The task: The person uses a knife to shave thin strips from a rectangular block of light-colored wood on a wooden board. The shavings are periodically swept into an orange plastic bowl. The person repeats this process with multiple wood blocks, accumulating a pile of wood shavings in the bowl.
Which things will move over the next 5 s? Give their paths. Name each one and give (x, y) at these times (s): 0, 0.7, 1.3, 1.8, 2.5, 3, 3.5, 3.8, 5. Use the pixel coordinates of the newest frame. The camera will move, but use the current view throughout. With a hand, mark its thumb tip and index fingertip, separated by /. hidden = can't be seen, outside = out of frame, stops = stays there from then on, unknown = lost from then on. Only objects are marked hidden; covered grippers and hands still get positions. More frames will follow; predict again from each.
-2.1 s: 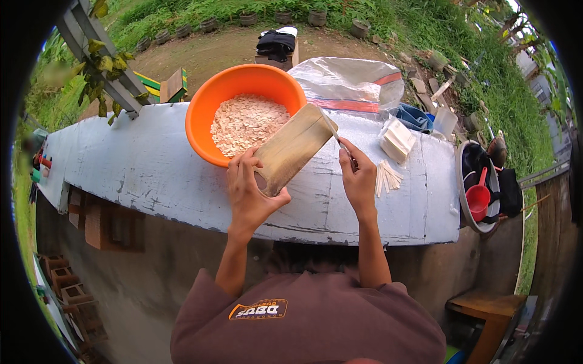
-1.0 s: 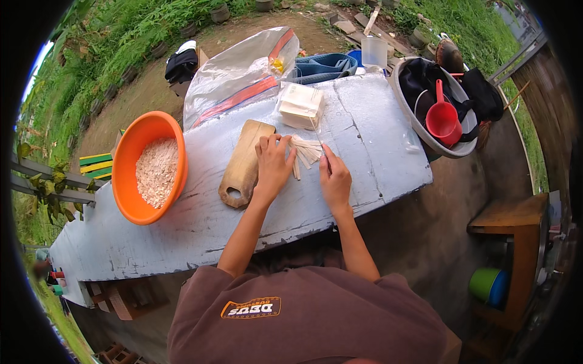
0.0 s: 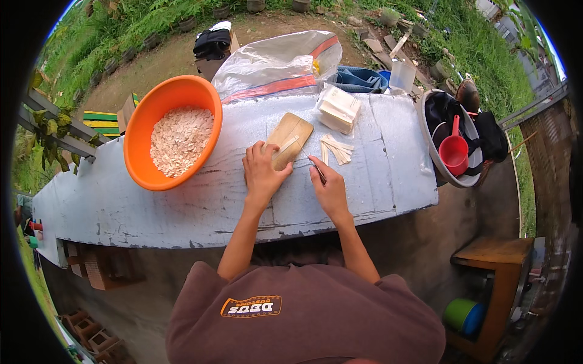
black-handled knife: (314, 166) (300, 154) (294, 150) (290, 151) (284, 151) (280, 152) (276, 152) (282, 163) (267, 155)
left hand: (288, 165)/(276, 148) (283, 160)/(290, 150) (280, 163)/(287, 153) (276, 165)/(282, 157) (272, 168)/(278, 159) (271, 170)/(275, 162) (270, 169)/(273, 161) (270, 169)/(272, 162) (270, 166)/(262, 158)
right hand: (312, 169)/(310, 158) (312, 177)/(304, 157) (306, 170)/(297, 151) (302, 172)/(294, 153) (297, 169)/(288, 151) (292, 170)/(283, 152) (289, 171)/(280, 153) (295, 183)/(286, 164) (279, 173)/(270, 155)

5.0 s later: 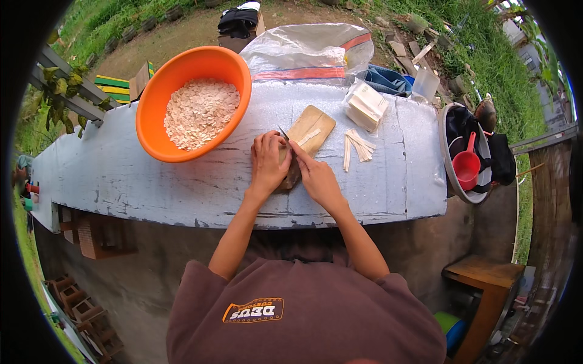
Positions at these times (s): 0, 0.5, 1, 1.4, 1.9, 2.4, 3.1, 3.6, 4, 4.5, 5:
black-handled knife: (289, 140) (297, 164) (312, 148) (320, 135) (317, 140) (338, 146) (363, 151) (361, 154) (327, 155) (317, 150) (311, 144)
thin pale strip: (346, 155) (346, 155) (346, 155) (346, 155) (346, 155) (346, 155) (352, 152) (356, 151) (311, 142) (306, 139) (307, 136)
left hand: (289, 152)/(283, 143) (274, 150)/(271, 136) (277, 137)/(280, 127) (277, 137)/(278, 128) (275, 136)/(272, 134) (311, 131)/(310, 128) (346, 153)/(346, 144) (344, 155)/(346, 148) (298, 154)/(300, 145) stops
right hand: (299, 161)/(292, 141) (309, 186)/(301, 165) (322, 164)/(319, 145) (327, 149)/(325, 136) (324, 155)/(323, 144) (341, 159)/(342, 149) (363, 162)/(363, 154) (361, 161)/(362, 153) (332, 166)/(329, 158) (328, 162)/(326, 154) (322, 153)/(320, 146)

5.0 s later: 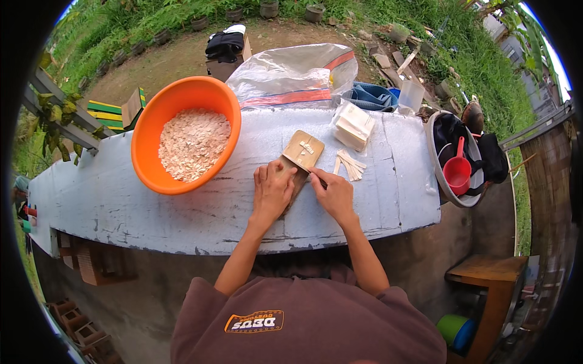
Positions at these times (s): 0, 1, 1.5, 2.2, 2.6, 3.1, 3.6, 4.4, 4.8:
black-handled knife: (302, 167) (298, 173) (296, 174) (296, 179) (292, 178) (291, 181) (291, 185) (284, 184) (285, 187)
left hand: (290, 181)/(293, 170) (287, 186)/(291, 176) (286, 189)/(289, 180) (284, 192)/(286, 183) (283, 193)/(286, 186) (283, 193)/(283, 187) (282, 192)/(280, 188) (283, 191)/(275, 187) (283, 193)/(275, 188)
right hand: (313, 176)/(311, 168) (307, 179)/(306, 173) (304, 179)/(302, 173) (304, 185)/(303, 179) (298, 183)/(298, 177) (297, 186)/(297, 181) (299, 191)/(298, 186) (289, 186)/(290, 182) (291, 191)/(290, 187)

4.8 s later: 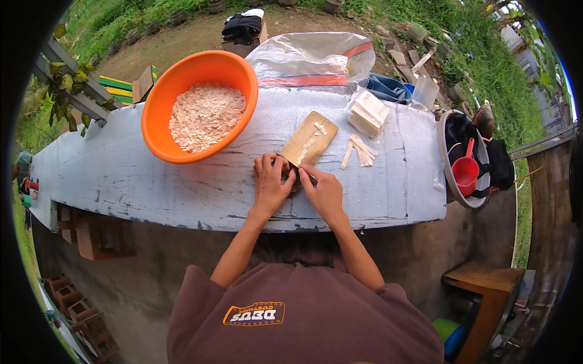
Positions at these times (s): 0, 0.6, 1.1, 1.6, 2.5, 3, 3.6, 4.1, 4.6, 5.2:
black-handled knife: (295, 167) (301, 183) (313, 150) (329, 142) (374, 152) (372, 160) (318, 151) stops
thin pale strip: hidden hidden hidden hidden hidden (350, 150) (303, 147) (309, 148) stops
left hand: (293, 172)/(285, 168) (274, 168)/(272, 167) (283, 166)/(283, 161) (289, 165)/(290, 160) (356, 151)/(364, 147) (353, 153)/(357, 149) (301, 155)/(303, 152) (302, 158)/(310, 151) (300, 163)/(311, 152) (299, 164)/(308, 153)
right hand: (301, 171)/(300, 168) (309, 191)/(308, 184) (321, 159)/(321, 153) (338, 151)/(335, 150) (375, 163)/(376, 157) (373, 165)/(372, 158) (327, 164)/(323, 155) (331, 167)/(327, 157) (327, 163)/(324, 153) (329, 169)/(326, 159)

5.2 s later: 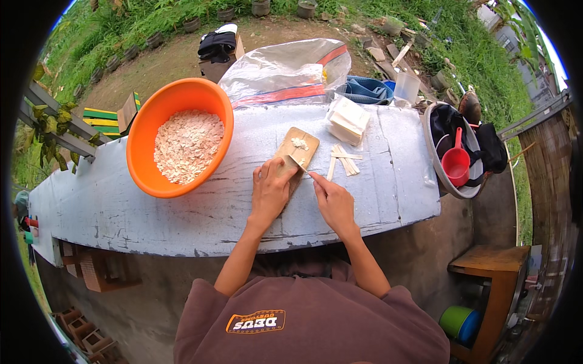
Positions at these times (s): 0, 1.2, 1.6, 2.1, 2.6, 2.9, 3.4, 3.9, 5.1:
black-handled knife: (304, 169) (296, 174) (290, 166) (286, 165) (287, 173) (288, 177) (285, 176) (281, 175) (298, 183)
left hand: (285, 182)/(293, 170) (281, 184)/(287, 175) (280, 186)/(285, 176) (280, 187)/(282, 179) (280, 186)/(280, 180) (280, 185)/(278, 182) (279, 183)/(274, 180) (276, 183)/(272, 181) (268, 176)/(270, 169)
right hand: (315, 183)/(311, 173) (308, 187)/(304, 177) (298, 174)/(294, 166) (294, 175)/(290, 165) (295, 183)/(291, 174) (301, 191)/(295, 183) (296, 188)/(291, 179) (290, 185)/(284, 175) (313, 191)/(307, 183)

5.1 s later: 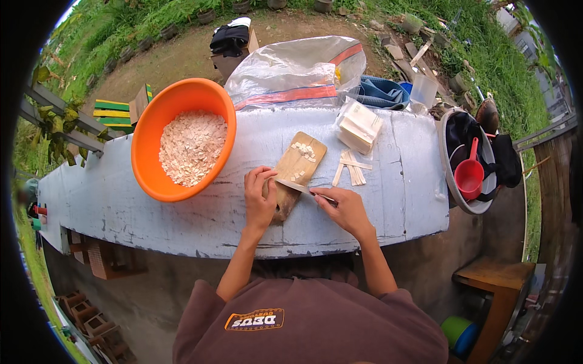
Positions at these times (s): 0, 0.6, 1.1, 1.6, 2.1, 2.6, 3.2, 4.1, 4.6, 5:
black-handled knife: (303, 189) (315, 162) (373, 180) (366, 177) (339, 183) (321, 183) (311, 177) (302, 174) (297, 173) (292, 168)
thin pale strip: (357, 165) (357, 165) (357, 165) (353, 161) (297, 177) (293, 173) (298, 168) stops
left hand: (272, 181)/(275, 174) (283, 182)/(286, 178) (343, 172)/(350, 164) (345, 163)/(351, 155) (290, 177)/(291, 169) (295, 174)/(292, 171) (292, 179)/(297, 171) (289, 184)/(294, 176) (286, 186)/(290, 178) (284, 188)/(289, 179)
right hand: (318, 198)/(313, 190) (325, 167)/(320, 167) (374, 187)/(374, 180) (368, 185)/(368, 179) (345, 196)/(342, 188) (323, 192)/(323, 183) (320, 193)/(316, 180) (314, 188)/(308, 174) (309, 187)/(303, 173) (301, 182)/(296, 169)

